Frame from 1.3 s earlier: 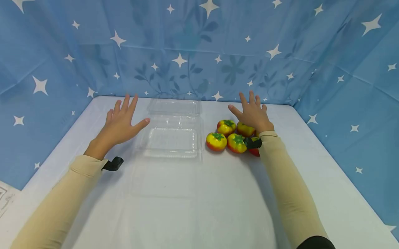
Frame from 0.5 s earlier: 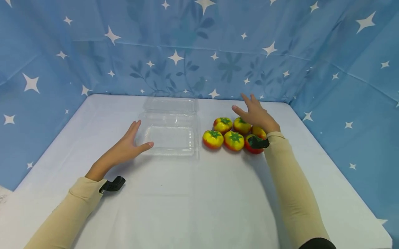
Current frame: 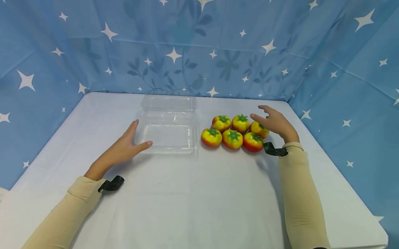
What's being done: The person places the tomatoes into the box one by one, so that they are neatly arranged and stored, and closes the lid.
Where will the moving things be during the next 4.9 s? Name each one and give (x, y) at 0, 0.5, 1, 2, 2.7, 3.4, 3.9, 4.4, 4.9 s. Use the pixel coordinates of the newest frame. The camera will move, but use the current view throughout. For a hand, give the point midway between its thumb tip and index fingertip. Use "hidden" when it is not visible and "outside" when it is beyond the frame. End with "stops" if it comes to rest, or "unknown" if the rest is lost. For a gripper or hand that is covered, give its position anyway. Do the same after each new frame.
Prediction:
red and yellow tomato: (259, 129) (259, 129) (260, 129) (249, 111) (223, 108) (187, 112) (166, 117) (151, 122) (148, 123)
right hand: (258, 111) (259, 122) (260, 127) (251, 107) (225, 105) (189, 109) (167, 115) (153, 120) (151, 122)

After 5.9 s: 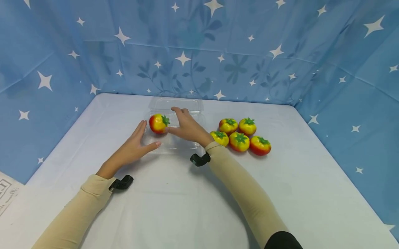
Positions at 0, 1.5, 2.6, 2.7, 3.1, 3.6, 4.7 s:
red and yellow tomato: (260, 146) (260, 146) (264, 135) (263, 134) (251, 125) (222, 124) (161, 132)
right hand: (171, 119) (259, 130) (265, 133) (264, 132) (253, 124) (225, 122) (164, 130)

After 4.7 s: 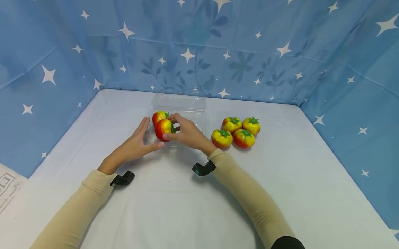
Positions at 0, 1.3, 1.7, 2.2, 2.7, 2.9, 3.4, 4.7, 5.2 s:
red and yellow tomato: (165, 129) (157, 134) stops
red and yellow tomato: (251, 126) (251, 126) (251, 126) (251, 126) (251, 126) (251, 126) (251, 126) (258, 118) (251, 107)
right hand: (167, 128) (160, 131) (168, 123) (203, 104) (245, 99) (255, 102) (258, 113) (259, 111) (252, 103)

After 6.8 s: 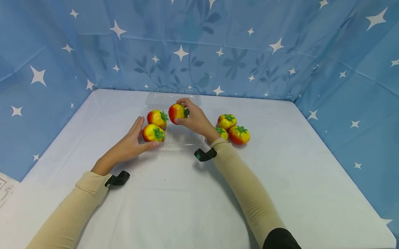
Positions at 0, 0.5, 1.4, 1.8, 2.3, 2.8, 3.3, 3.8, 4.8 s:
red and yellow tomato: (239, 135) (239, 135) (239, 135) (239, 135) (239, 135) (239, 135) (239, 135) (239, 134) (218, 121)
right hand: (178, 112) (175, 117) (176, 117) (182, 112) (201, 105) (231, 112) (238, 130) (239, 133) (217, 120)

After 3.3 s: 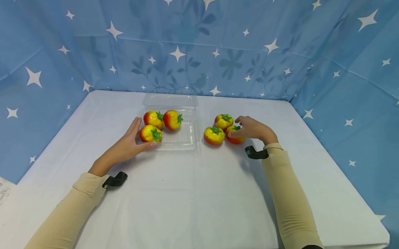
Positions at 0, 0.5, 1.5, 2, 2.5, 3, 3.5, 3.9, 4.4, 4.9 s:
red and yellow tomato: (236, 135) (236, 134) (214, 120) (184, 119) (173, 130) (171, 133) stops
right hand: (235, 129) (235, 133) (214, 120) (184, 117) (175, 129) (173, 133) (173, 131) (173, 131) (179, 123) (202, 108)

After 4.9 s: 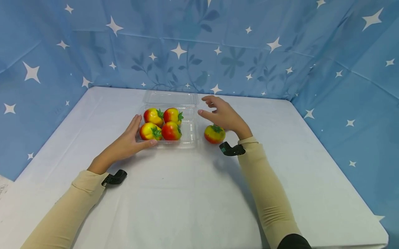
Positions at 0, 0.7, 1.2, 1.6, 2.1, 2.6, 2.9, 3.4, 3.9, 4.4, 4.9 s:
red and yellow tomato: (224, 121) (224, 121) (224, 121) (226, 120) (228, 115) (223, 106) (215, 105) (197, 109) (190, 116) stops
right hand: (203, 106) (228, 107) (227, 119) (226, 120) (230, 113) (226, 103) (218, 102) (199, 106) (192, 114) stops

